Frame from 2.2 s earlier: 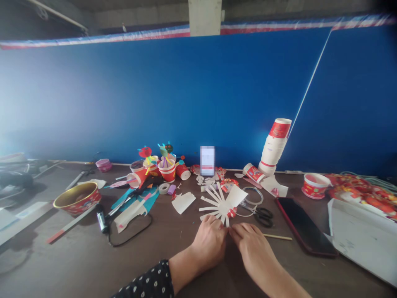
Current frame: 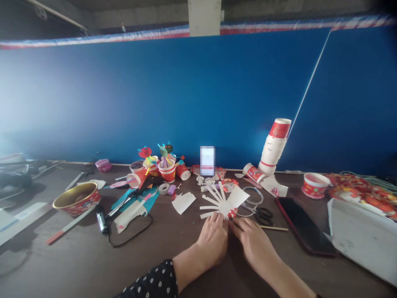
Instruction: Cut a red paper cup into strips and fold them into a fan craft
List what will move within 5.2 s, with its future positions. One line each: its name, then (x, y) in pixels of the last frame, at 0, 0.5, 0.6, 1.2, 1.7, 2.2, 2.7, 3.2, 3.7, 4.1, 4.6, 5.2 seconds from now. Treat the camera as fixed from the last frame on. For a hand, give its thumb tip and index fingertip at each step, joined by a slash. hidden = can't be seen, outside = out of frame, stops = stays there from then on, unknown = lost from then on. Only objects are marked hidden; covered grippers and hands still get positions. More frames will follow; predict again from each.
thin wooden stick: (259, 226) (258, 226) (258, 225) (261, 229) (261, 227) (257, 223) (255, 219) (255, 219) (260, 219) (262, 225) stops
left hand: (226, 235)/(228, 225) (224, 236)/(228, 225) (225, 236)/(228, 224) (225, 237)/(229, 221) (225, 237)/(229, 218) (225, 230)/(227, 219) (229, 215)/(228, 218) (226, 215)/(226, 218) stops
right hand: (239, 230)/(228, 225) (237, 226)/(227, 220) (237, 226)/(227, 219) (238, 226)/(226, 218) (240, 223)/(227, 214) (240, 222)/(229, 218) (243, 220)/(227, 215) (238, 216)/(233, 218) (251, 216)/(246, 222) (246, 216)/(240, 217) (233, 215)/(229, 217) (230, 215)/(225, 216)

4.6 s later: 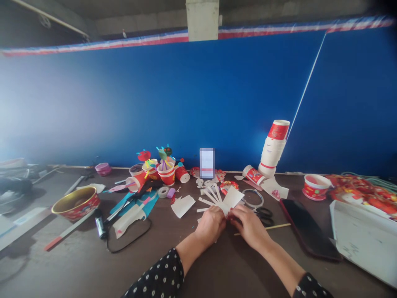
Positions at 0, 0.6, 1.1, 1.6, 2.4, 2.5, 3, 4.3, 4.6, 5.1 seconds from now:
right hand: (232, 218)/(229, 221) (230, 218)/(225, 219) (231, 222)/(230, 223) (232, 225)/(230, 226) (231, 223)/(228, 226) (232, 224)/(229, 227) (232, 229)/(230, 229) (232, 222)/(226, 227) (232, 229)/(223, 225) (228, 231)/(221, 221)

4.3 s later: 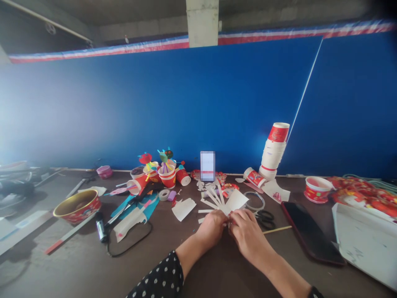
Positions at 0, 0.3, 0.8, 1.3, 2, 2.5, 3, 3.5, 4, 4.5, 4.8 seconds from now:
right hand: (233, 225)/(228, 230) (234, 233)/(224, 228) (229, 234)/(223, 224) (223, 244)/(223, 222) (224, 250)/(224, 220) (223, 243)/(225, 220) (236, 223)/(231, 219) (232, 223)/(229, 224) (233, 221)/(229, 224) stops

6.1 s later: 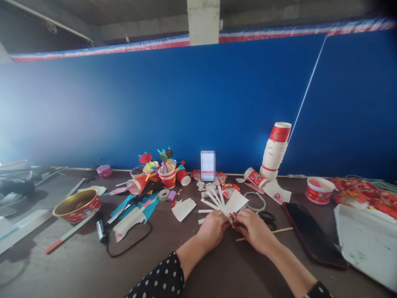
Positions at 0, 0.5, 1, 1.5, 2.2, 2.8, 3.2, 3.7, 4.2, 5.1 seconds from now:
right hand: (236, 225)/(233, 229) (239, 229)/(235, 232) (245, 233)/(240, 238) (243, 231)/(240, 238) (244, 233)/(238, 239) (242, 233)/(231, 227) (239, 227)/(232, 228) (236, 222)/(231, 229) (237, 222)/(235, 230) (236, 220)/(232, 227)

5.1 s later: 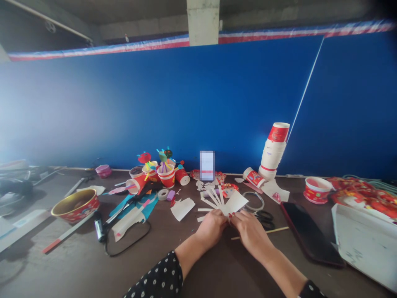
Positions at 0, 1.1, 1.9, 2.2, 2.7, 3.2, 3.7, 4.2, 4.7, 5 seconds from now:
right hand: (235, 220)/(231, 226) (232, 218)/(230, 225) (233, 218)/(232, 225) (234, 217)/(232, 225) (232, 217)/(230, 222) (233, 216)/(227, 217) (236, 223)/(233, 225) (240, 225)/(238, 233) (240, 226)/(236, 232) (241, 227)/(238, 234)

